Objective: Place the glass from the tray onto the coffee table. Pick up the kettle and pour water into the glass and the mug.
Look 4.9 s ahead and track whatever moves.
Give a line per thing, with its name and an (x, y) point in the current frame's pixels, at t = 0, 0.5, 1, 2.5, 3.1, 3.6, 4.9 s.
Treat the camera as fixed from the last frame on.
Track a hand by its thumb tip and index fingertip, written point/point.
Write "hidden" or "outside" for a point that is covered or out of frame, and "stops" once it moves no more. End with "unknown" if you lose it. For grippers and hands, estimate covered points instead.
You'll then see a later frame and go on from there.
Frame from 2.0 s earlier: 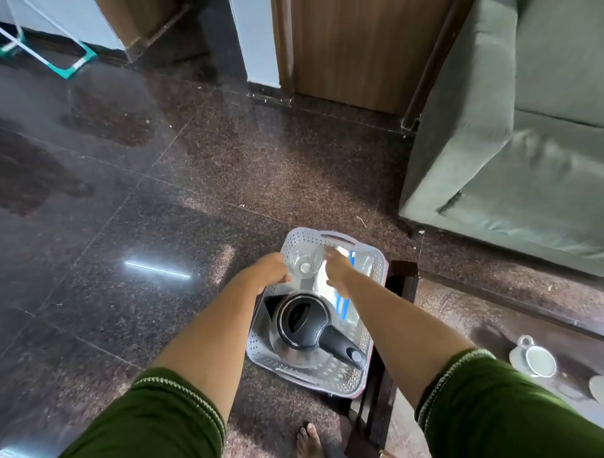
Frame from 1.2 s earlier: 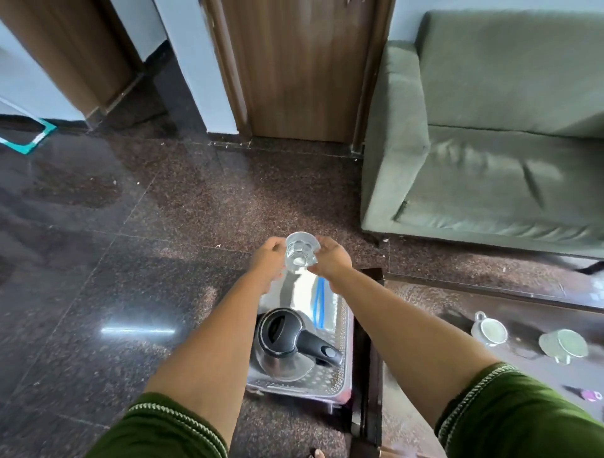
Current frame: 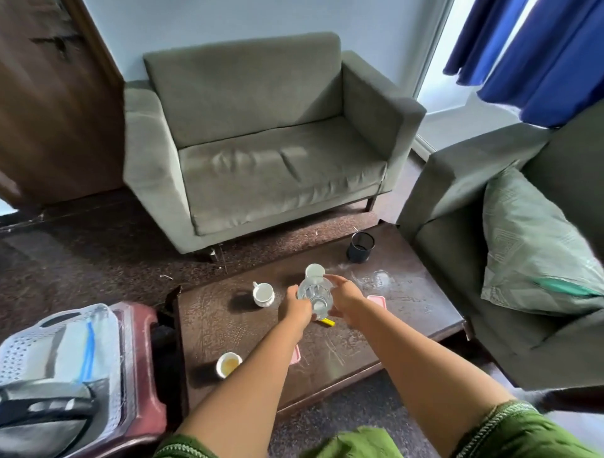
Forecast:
clear drinking glass: (316, 296) (348, 281) (337, 255) (344, 275) stops
left hand: (304, 301)/(303, 287) (342, 287)/(343, 275) (329, 251)/(330, 244) (327, 276)/(325, 264) (292, 265)/(275, 245) (132, 341)/(92, 328) outside
right hand: (338, 296)/(322, 276) (365, 281)/(357, 272) (350, 255)/(346, 245) (359, 275)/(359, 263) (313, 265)/(322, 249) (161, 319)/(176, 282) (26, 424)/(46, 397)

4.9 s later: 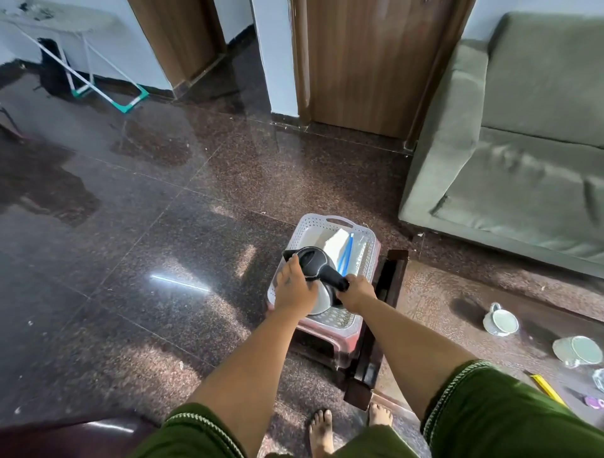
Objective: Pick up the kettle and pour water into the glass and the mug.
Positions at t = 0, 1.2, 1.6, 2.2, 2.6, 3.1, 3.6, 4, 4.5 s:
steel kettle with black handle: (314, 280) (345, 283) (451, 302) outside outside outside outside outside outside
left hand: (315, 280)/(292, 255) (369, 295)/(326, 258) (486, 329)/(433, 265) outside outside outside outside outside outside
right hand: (337, 292)/(345, 281) (365, 284)/(371, 282) (488, 316)/(495, 325) outside outside outside outside outside outside

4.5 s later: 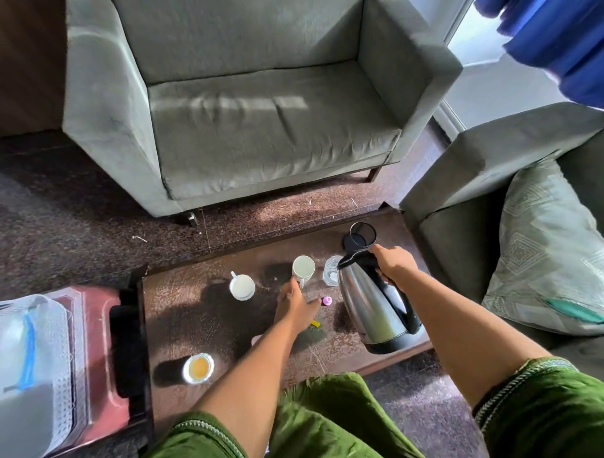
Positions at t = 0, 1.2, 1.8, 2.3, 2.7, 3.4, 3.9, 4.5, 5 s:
right hand: (370, 249)/(374, 271) (375, 248)/(378, 272) (376, 249)/(380, 274) (381, 252)/(383, 278) (382, 253)/(385, 276) (384, 253)/(386, 278) (384, 251)/(386, 278) (375, 250)/(380, 276) (376, 250)/(379, 277)

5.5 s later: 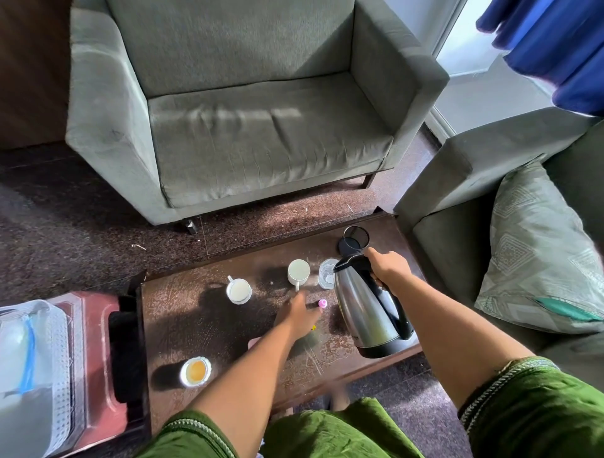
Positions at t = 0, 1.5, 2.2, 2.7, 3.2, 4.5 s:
left hand: (321, 309)/(309, 296) (356, 325)/(346, 303) stops
right hand: (367, 251)/(370, 277) (367, 247)/(369, 269) (369, 246)/(370, 268) (370, 245)/(372, 267) (369, 244)/(370, 265) (362, 242)/(364, 264)

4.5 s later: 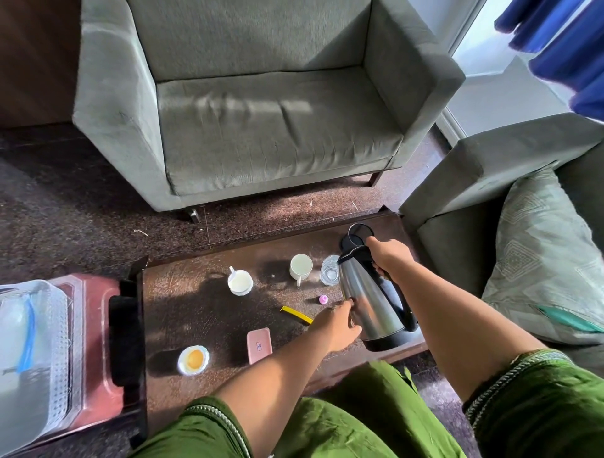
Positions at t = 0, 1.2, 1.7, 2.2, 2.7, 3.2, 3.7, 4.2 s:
left hand: (359, 325)/(350, 301) (358, 323)/(349, 301) (358, 326)/(349, 303) (361, 330)/(351, 308) (365, 330)/(355, 310) (371, 332)/(360, 313) stops

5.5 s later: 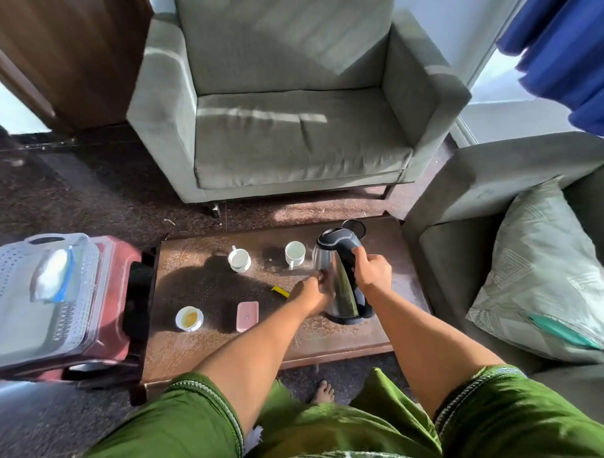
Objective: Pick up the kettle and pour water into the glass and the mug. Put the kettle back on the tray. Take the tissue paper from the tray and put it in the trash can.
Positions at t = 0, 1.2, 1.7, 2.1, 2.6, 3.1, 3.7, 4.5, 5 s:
steel kettle with black handle: (341, 276) outside outside outside outside outside outside stops
left hand: (337, 291)/(324, 280) outside outside outside outside outside outside outside (5, 264)/(14, 257)
right hand: (357, 247)/(356, 272) outside outside outside outside (4, 323)/(18, 302) (4, 319)/(15, 290) (41, 275)/(50, 268) (49, 282)/(74, 270)

